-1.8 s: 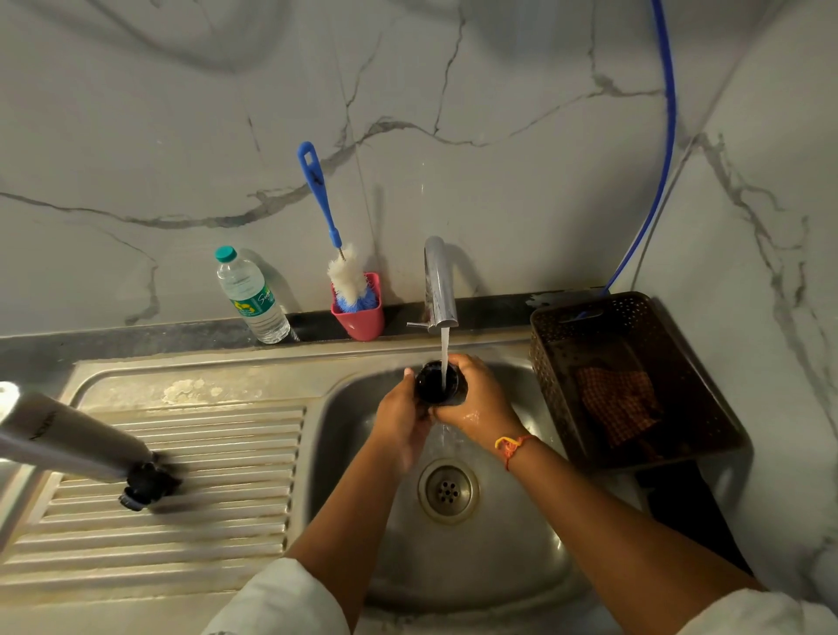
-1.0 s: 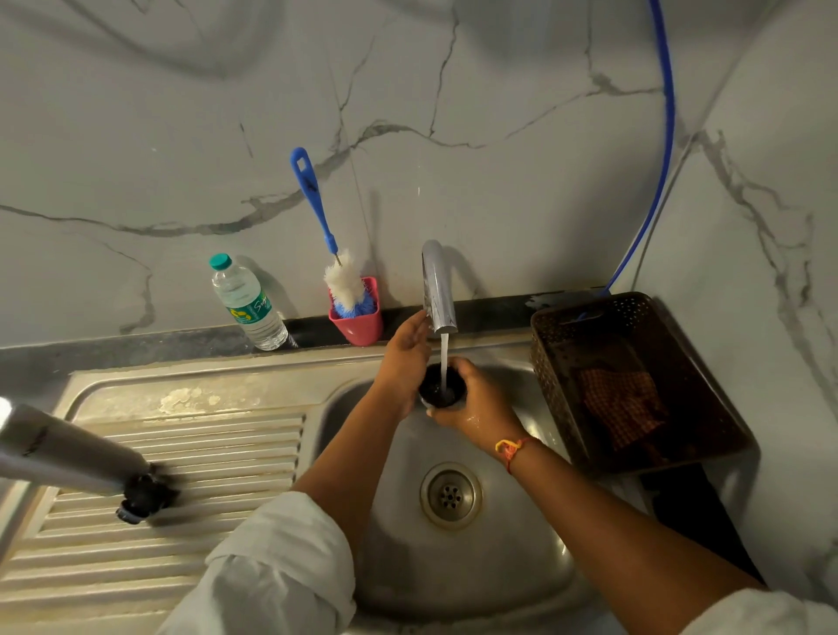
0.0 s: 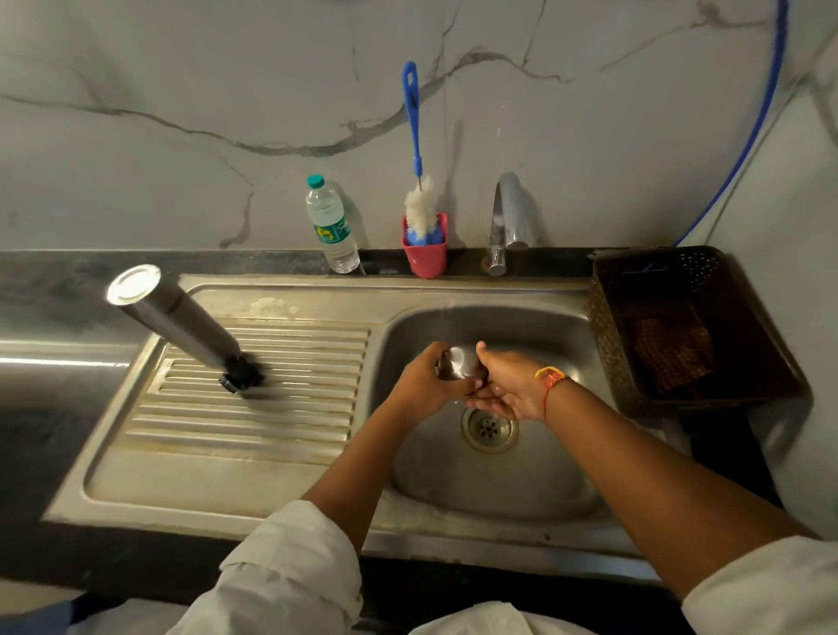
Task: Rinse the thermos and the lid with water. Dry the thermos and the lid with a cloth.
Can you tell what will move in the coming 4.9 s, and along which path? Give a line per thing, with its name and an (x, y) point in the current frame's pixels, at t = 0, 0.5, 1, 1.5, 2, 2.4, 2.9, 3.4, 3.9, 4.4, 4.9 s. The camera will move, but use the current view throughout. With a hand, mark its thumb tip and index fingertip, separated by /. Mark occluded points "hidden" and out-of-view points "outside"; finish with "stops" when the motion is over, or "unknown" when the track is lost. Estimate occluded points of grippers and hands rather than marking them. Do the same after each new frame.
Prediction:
steel cup lid with black interior: (460, 367) (372, 394) (220, 407) (208, 416) stops
steel thermos body: (181, 321) (181, 321) (181, 321) (181, 321) (185, 316) (201, 306) (204, 310) (194, 307) stops
left hand: (478, 388)/(457, 359) (383, 418)/(366, 387) (242, 415)/(199, 404) (229, 420)/(192, 414) (237, 423)/(180, 408) (244, 422)/(184, 403) (243, 425)/(183, 405) (238, 419)/(176, 399) (236, 409)/(176, 388) (267, 394)/(230, 363) (484, 368)/(478, 382)
right hand: (480, 341)/(467, 385) (400, 388)/(399, 390) (290, 393)/(299, 384) (192, 368)/(217, 315) (145, 339)/(169, 293) (159, 323)/(195, 281) (167, 332)/(196, 288) (169, 328)/(198, 284) (178, 333)/(211, 284) (258, 379)/(274, 350) (573, 357)/(573, 339)

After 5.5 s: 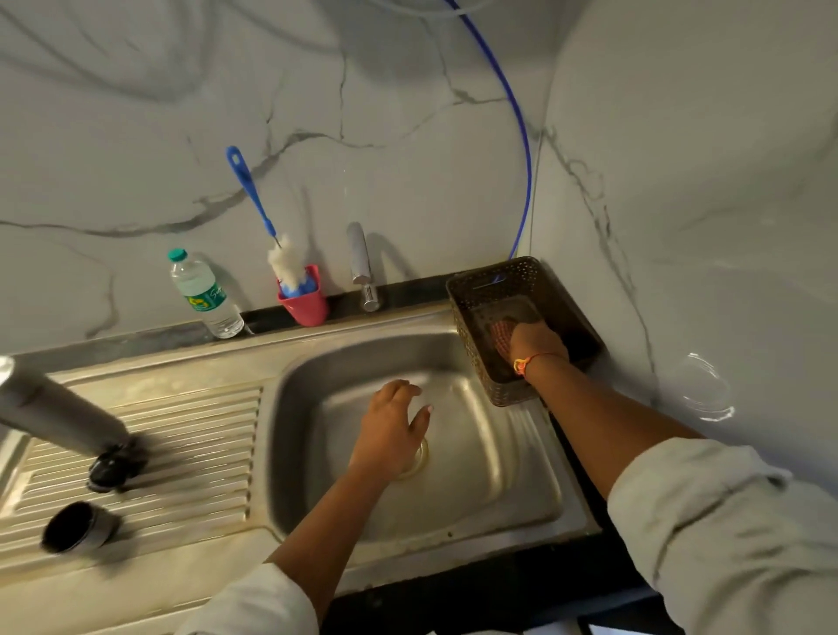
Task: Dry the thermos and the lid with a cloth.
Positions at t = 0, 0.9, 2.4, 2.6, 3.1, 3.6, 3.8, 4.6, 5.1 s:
steel cup lid with black interior: (80, 529) (80, 529) (81, 524) (70, 522) (180, 447) (233, 411) (256, 395) (272, 372) (273, 383)
red checkered cloth: (511, 334) (423, 335) (127, 486) (144, 489) (138, 435) (198, 387) (234, 372) (267, 375) (225, 363)
left hand: (426, 405)/(418, 389) (446, 367)/(397, 312) (87, 542)/(87, 535) (79, 515)/(80, 534) (180, 447)/(194, 422) (211, 390)/(240, 373) (238, 383)/(262, 365) (241, 366)/(274, 352) (243, 356)/(273, 345)
right hand: (515, 335)/(521, 338) (437, 306)/(430, 313) (139, 467)/(154, 468) (150, 471)/(164, 461) (169, 423)/(171, 408) (230, 390)/(227, 361) (244, 342)/(245, 356) (283, 320)/(263, 329) (252, 369)/(248, 330)

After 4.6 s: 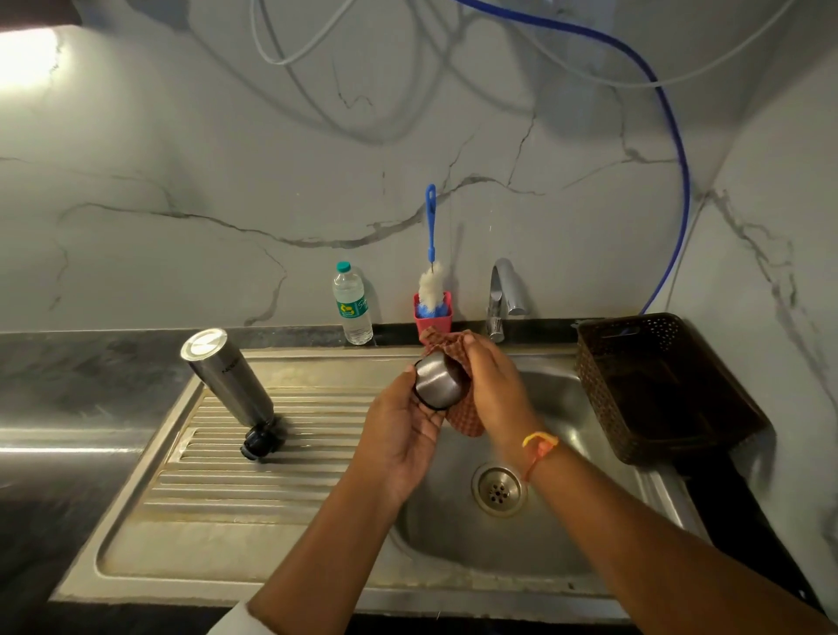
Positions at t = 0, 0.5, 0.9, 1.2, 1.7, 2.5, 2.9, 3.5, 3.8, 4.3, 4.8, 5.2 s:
steel cup lid with black interior: (440, 381) (441, 391) (442, 399) (446, 388) (454, 369) (445, 388) (417, 401) (417, 401) (419, 403) (398, 395) (411, 405) (415, 407)
red checkered cloth: (458, 382) (431, 364) (424, 365) (425, 363) (477, 395) (474, 415) (478, 409) (451, 435) (439, 425) (419, 408) (426, 417) (432, 423)
left hand: (422, 370)/(447, 363) (423, 362)/(445, 357) (432, 378)/(460, 376) (425, 373)/(445, 359) (451, 385)/(464, 372) (463, 415)/(450, 406) (439, 428)/(413, 376) (405, 364)/(430, 377) (415, 380)/(436, 391) (388, 383)/(405, 390) (411, 382)/(433, 397) (403, 379)/(419, 390)
right hand: (467, 336)/(444, 341) (439, 375)/(435, 340) (444, 351)/(436, 354) (432, 385)/(426, 354) (466, 349)/(442, 361) (466, 361)/(438, 383) (474, 381)/(480, 376) (424, 423)/(410, 396) (436, 427)/(417, 416) (416, 392)/(406, 386) (427, 426)/(402, 408) (421, 400)/(417, 404)

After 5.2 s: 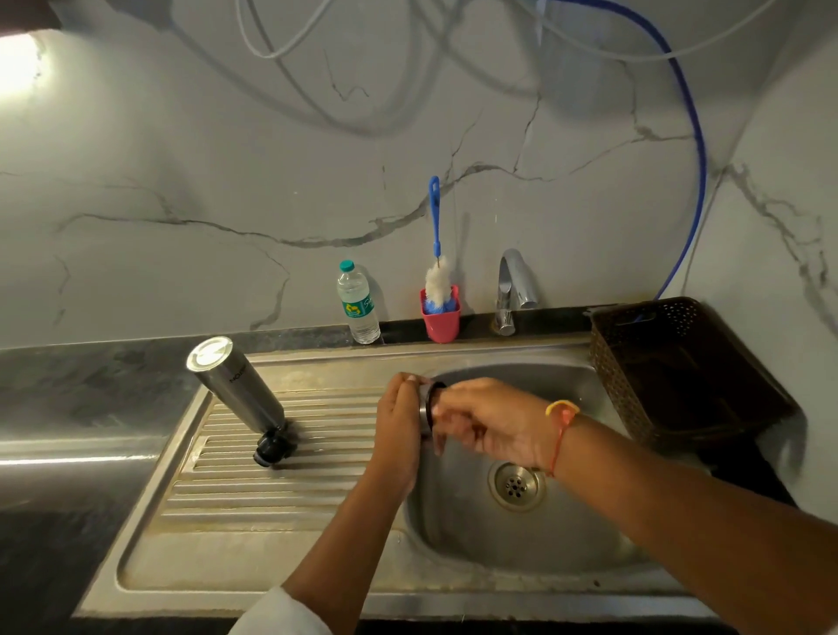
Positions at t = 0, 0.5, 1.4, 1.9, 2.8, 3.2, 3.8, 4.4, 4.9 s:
steel cup lid with black interior: (428, 408) (432, 414) (395, 411) (337, 447) (251, 504) (252, 515) stops
black thermos stopper: (272, 448) (272, 448) (272, 448) (272, 448) (272, 448) (272, 448) (280, 444) (341, 420) (419, 410)
red checkered cloth: (448, 427) (436, 417) (419, 403) (436, 431) (333, 463) (328, 466) (345, 464) (370, 428) (421, 385)
left hand: (415, 381)/(432, 392) (430, 393)/(451, 408) (385, 396)/(404, 404) (358, 446)/(341, 428) (272, 516)/(245, 522) (280, 530)/(245, 513) (283, 449)/(268, 429) (355, 434)/(339, 401) (437, 421)/(426, 387)
right hand: (435, 403)/(431, 408) (460, 429)/(433, 428) (453, 414)/(419, 397) (446, 439)/(427, 412) (329, 471)/(332, 446) (321, 468)/(330, 443) (338, 459)/(340, 447) (366, 401)/(363, 396) (439, 402)/(417, 366)

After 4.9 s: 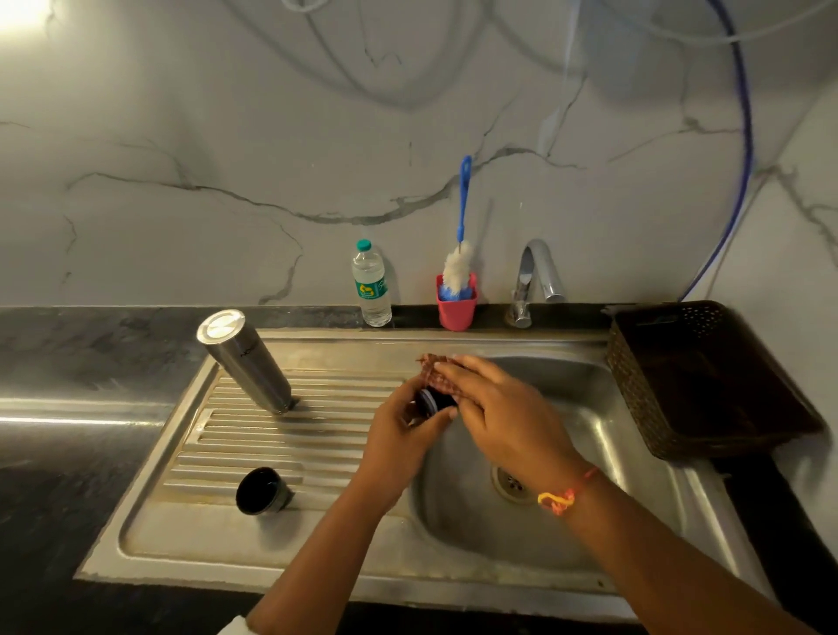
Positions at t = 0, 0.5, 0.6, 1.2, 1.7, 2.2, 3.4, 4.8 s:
black thermos stopper: (435, 399) (473, 398) (457, 386) (433, 347) (464, 388) (457, 364) (437, 365) (453, 358)
red checkered cloth: (440, 374) (475, 363) (476, 362) (459, 352) (505, 402) (490, 382) (461, 364) (513, 396)
left hand: (452, 413)/(443, 376) (489, 411)/(473, 369) (478, 399)/(458, 358) (440, 360)/(451, 352) (450, 390)/(466, 381) (449, 374)/(465, 365) (442, 364)/(450, 354) (451, 386)/(439, 339)
right hand: (457, 394)/(436, 355) (492, 389)/(469, 340) (494, 389)/(467, 342) (475, 390)/(458, 340) (496, 368)/(467, 340) (496, 367)/(472, 325) (477, 392)/(460, 358) (499, 373)/(476, 391)

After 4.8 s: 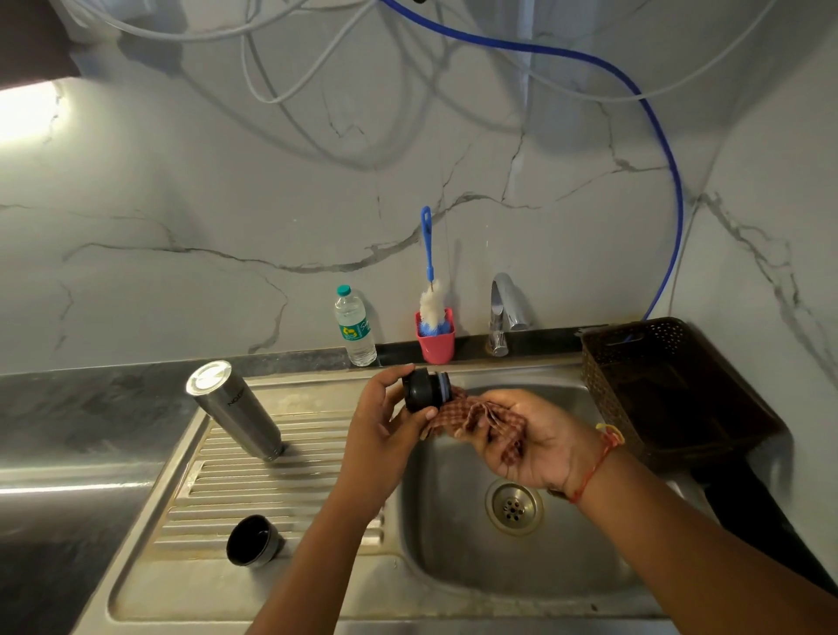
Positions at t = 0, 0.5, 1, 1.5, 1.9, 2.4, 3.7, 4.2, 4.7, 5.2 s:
steel thermos body: (237, 411) (237, 411) (237, 411) (237, 411) (237, 411) (237, 411) (237, 411) (296, 409) (438, 415) (500, 393)
black thermos stopper: (426, 390) (426, 402) (426, 412) (407, 427) (281, 458) (195, 506) hidden (215, 521) stops
red checkered cloth: (482, 422) (480, 422) (464, 425) (452, 433) (392, 467) (330, 485) (307, 477) (347, 410) (455, 351) (554, 360)
left hand: (426, 416)/(411, 373) (431, 435)/(411, 392) (438, 438)/(414, 401) (416, 452)/(384, 414) (296, 473)/(249, 446) (216, 512)/(200, 495) (249, 426)/(196, 404) (284, 383)/(262, 370) (390, 340)/(434, 339) (533, 456)/(490, 406)
right hand: (468, 401)/(448, 419) (467, 412)/(452, 420) (463, 400)/(451, 375) (450, 409)/(437, 389) (387, 450)/(377, 432) (328, 470)/(321, 451) (300, 463)/(300, 455) (342, 397)/(345, 370) (413, 396)/(443, 330) (508, 362)/(529, 336)

